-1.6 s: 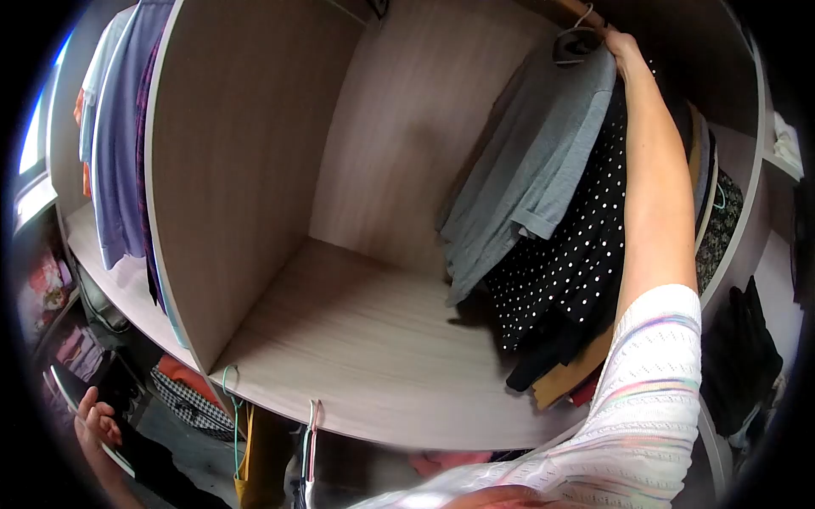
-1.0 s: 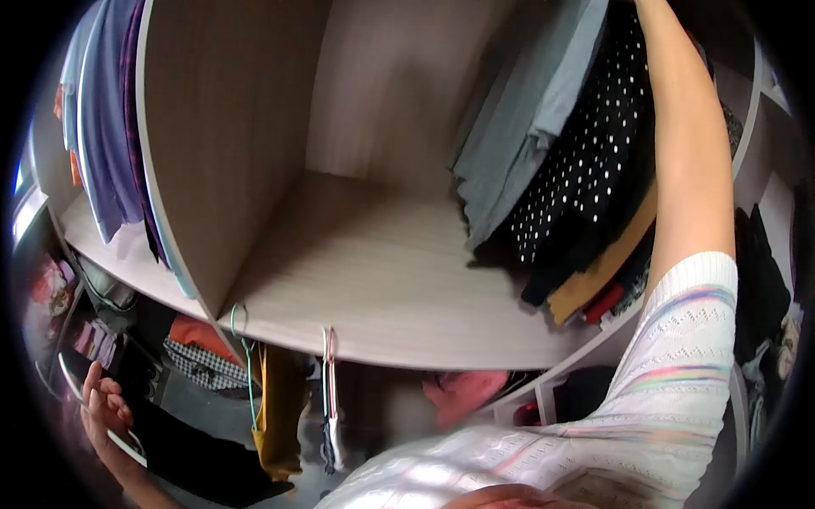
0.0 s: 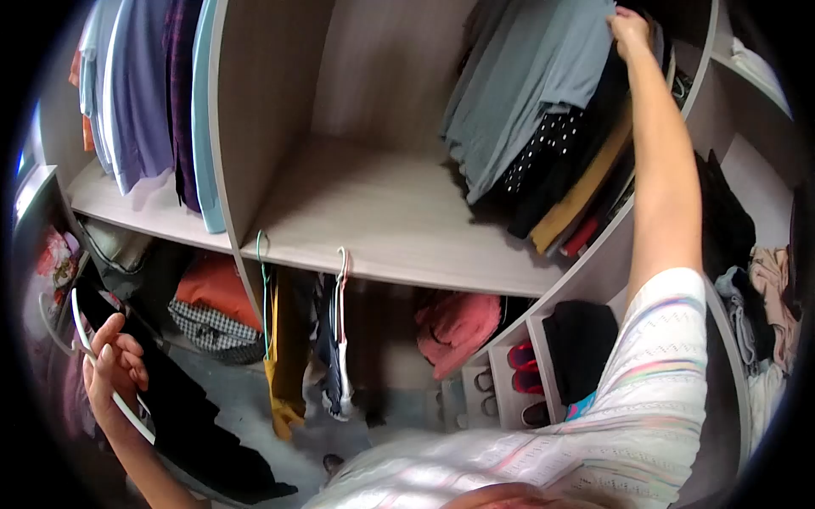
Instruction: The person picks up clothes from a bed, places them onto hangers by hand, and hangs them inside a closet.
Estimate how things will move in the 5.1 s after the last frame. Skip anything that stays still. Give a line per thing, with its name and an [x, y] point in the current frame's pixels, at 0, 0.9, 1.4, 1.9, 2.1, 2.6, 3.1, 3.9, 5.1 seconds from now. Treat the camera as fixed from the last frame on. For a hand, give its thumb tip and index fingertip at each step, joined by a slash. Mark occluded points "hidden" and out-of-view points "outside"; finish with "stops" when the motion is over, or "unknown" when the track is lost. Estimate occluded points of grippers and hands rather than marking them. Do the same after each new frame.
gray short-sleeved top: [528, 83] [531, 76] [517, 64] [520, 51] [516, 47] [510, 71] [383, 139] [162, 423] [120, 412]
black knit top: [197, 426] [205, 399] [239, 374] [241, 347] [236, 340] [189, 392] [134, 471] [130, 494] [136, 498]
white plastic hanger: hidden outside outside outside outside outside outside [97, 312] [43, 336]
white plastic hanger: [99, 366] [114, 351] [137, 340] [141, 308] [143, 299] [92, 339] hidden hidden hidden
left hand: [103, 342]/[114, 315] [122, 328]/[129, 305] [146, 307]/[144, 293] [153, 275]/[152, 264] [156, 269]/[154, 255] [103, 316]/[111, 283] unknown
right hand: [609, 16]/[615, 11] [607, 1]/outside outside outside outside outside unknown

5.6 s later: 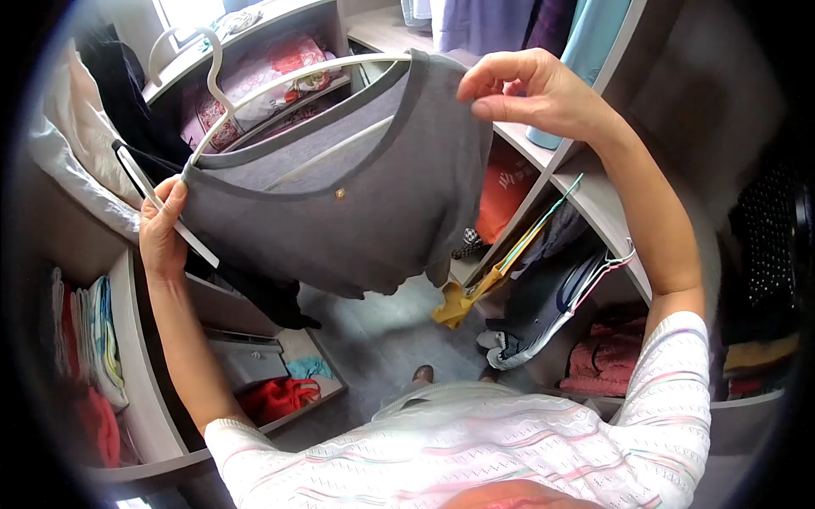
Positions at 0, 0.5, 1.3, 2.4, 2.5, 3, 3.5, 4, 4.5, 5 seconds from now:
gray short-sleeved top: [350, 223] [359, 217] [368, 228] [385, 239] [387, 241] [384, 249] [391, 239] [369, 259] [370, 268] [368, 279]
black knit top: [265, 295] [278, 289] [272, 281] [286, 285] [287, 285] [293, 284] [285, 280] [261, 285] [278, 320] [264, 322]
white plastic hanger: [280, 89] [293, 91] [303, 112] [308, 128] [311, 131] [315, 129] [336, 130] [326, 143] [365, 144] [367, 157]
white plastic hanger: [159, 206] [172, 201] [190, 198] [188, 207] [189, 208] [198, 208] [205, 206] [217, 200] [224, 217] [212, 225]
left hand: [178, 185]/[189, 175] [192, 179]/[203, 168] [212, 183]/[219, 173] [211, 192]/[218, 181] [213, 197]/[219, 184] [221, 195]/[228, 183] [232, 193]/[240, 186] [248, 192]/[252, 184] [249, 220]/[264, 213] [241, 226]/[252, 221]
right hand: [477, 104]/[470, 99] [473, 63]/[464, 80] [469, 69]/[467, 75] [505, 116]/[500, 136] [507, 126]/[504, 142] [515, 139]/[510, 127] [497, 127]/[486, 131] [492, 132]/[492, 145] [533, 138]/[522, 133] [532, 147]/[529, 157]

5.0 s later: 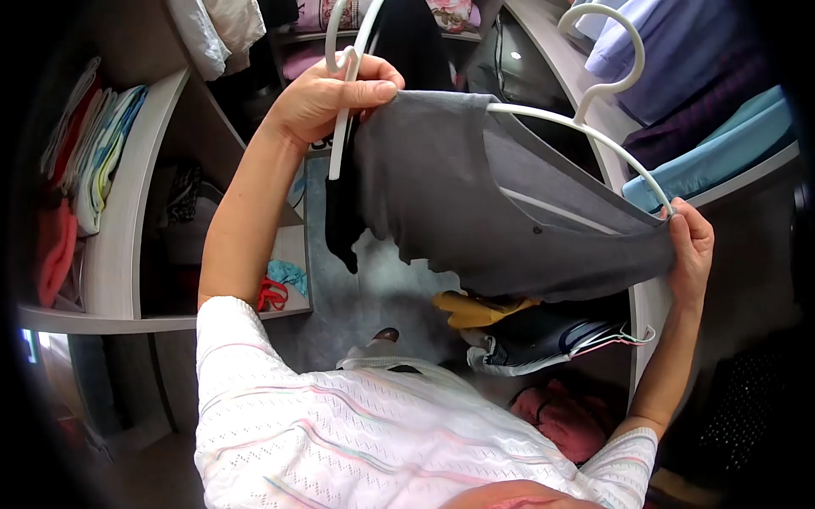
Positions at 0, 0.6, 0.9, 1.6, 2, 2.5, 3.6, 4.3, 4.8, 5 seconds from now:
gray short-sleeved top: [497, 235] [509, 227] [530, 226] [517, 200] [529, 189] [542, 189] [573, 218] [583, 247] stops
black knit top: [344, 216] [365, 193] [394, 199] [414, 186] [381, 168] [388, 163] [383, 152] [418, 181] [415, 187] [409, 179]
white plastic hanger: [573, 127] [583, 123] [587, 110] hidden hidden [581, 55] [633, 62] [677, 99] [691, 116] [694, 132]
white plastic hanger: [350, 74] [373, 72] [380, 67] [398, 85] [355, 36] [355, 9] outside [416, 17] [396, 23] [409, 17]
left hand: [394, 96]/[397, 99] [421, 104]/[427, 96] [420, 77]/[430, 76] [449, 25]/[459, 21] outside [392, 6]/[404, 0] [426, 16]/[437, 17] [462, 29]/[471, 27] [447, 25]/[459, 21] [468, 30]/[478, 23]
right hand: [674, 215]/[664, 219] [677, 216]/[666, 219] [666, 205]/[664, 189] [686, 155]/[690, 159] [693, 166]/[697, 162] [681, 181]/[680, 175] [715, 200]/[704, 208] [734, 230]/[725, 233] [731, 226]/[720, 230] [728, 234]/[716, 235]

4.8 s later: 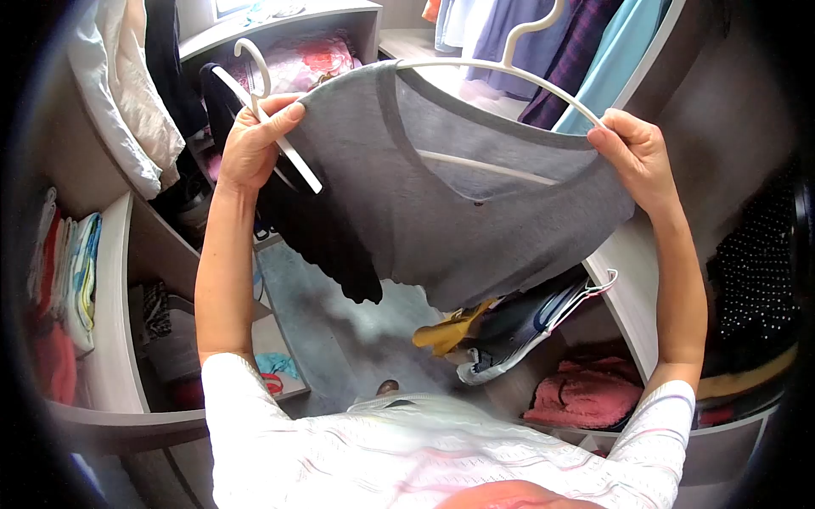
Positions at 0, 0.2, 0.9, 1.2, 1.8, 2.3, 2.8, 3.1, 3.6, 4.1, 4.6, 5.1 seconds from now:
gray short-sleeved top: [452, 223] [474, 226] [448, 219] [513, 214] [527, 227] [637, 188] [754, 275] [777, 263] [792, 219] [795, 215] [796, 226] hidden
black knit top: [318, 235] [310, 230] [332, 232] [345, 234] [323, 213] [333, 223] [353, 222] [383, 245] [430, 256] [457, 254] [486, 240] [482, 261]
white plastic hanger: [499, 74] [512, 85] [479, 87] [512, 89] [565, 60] hidden hidden hidden hidden hidden hidden hidden
white plastic hanger: [265, 121] [270, 114] [278, 99] [289, 96] [296, 81] [311, 113] [331, 135] [354, 149] [389, 173] [415, 167] [445, 155] [439, 150]
left hand: [297, 108]/[307, 100] [310, 107]/[320, 96] [305, 93]/[318, 84] [317, 88]/[328, 78] [325, 63]/[346, 52] [339, 105]/[354, 89] [355, 128]/[368, 116] [378, 146]/[388, 135] [413, 161]/[413, 150] [439, 155]/[434, 146] [467, 149]/[464, 140] [480, 132]/[480, 133]
right hand: [591, 136]/[589, 146] [595, 144]/[591, 153] [605, 179]/[592, 155] [594, 165]/[581, 143] [647, 135]/[642, 147] unknown

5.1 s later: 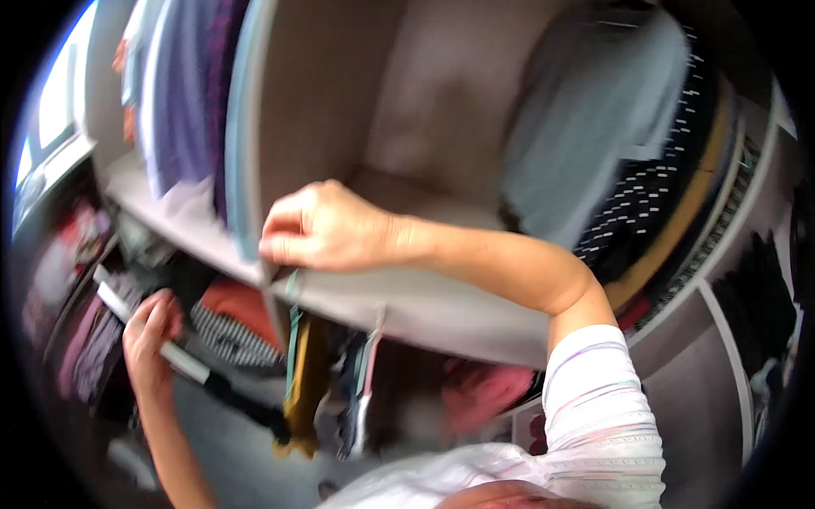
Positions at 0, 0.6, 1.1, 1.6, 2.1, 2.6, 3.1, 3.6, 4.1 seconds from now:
black knit top: [242, 401] [192, 424] [191, 391] [190, 382] [156, 369] [147, 394] [138, 419] [161, 418] [168, 404]
white plastic hanger: [146, 331] [103, 288] [109, 203] [116, 162] [88, 143] [54, 178] [42, 209] [62, 229] [61, 223]
left hand: [164, 290]/[172, 280] [121, 279]/[145, 270] [58, 258]/[64, 237] [47, 203]/[65, 211] unknown
right hand: [287, 233]/[294, 224] [153, 331]/[177, 335] [177, 220]/[218, 242] [215, 162]/[263, 198] [328, 162]/[335, 202] [259, 145]/[267, 182] [281, 161]/[291, 193] [289, 189]/[307, 231] [322, 208]/[291, 255]

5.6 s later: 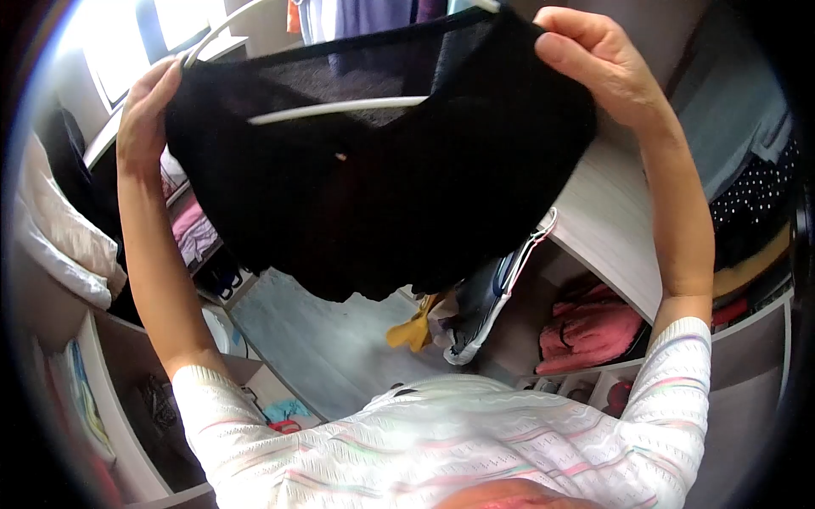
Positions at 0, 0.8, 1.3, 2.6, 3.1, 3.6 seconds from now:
black knit top: [376, 191] [625, 148] [700, 209] [713, 58] [717, 75] [716, 83]
left hand: [175, 64]/[195, 57] [414, 152]/[431, 123] [523, 190]/[523, 184] [542, 184]/[542, 177] stops

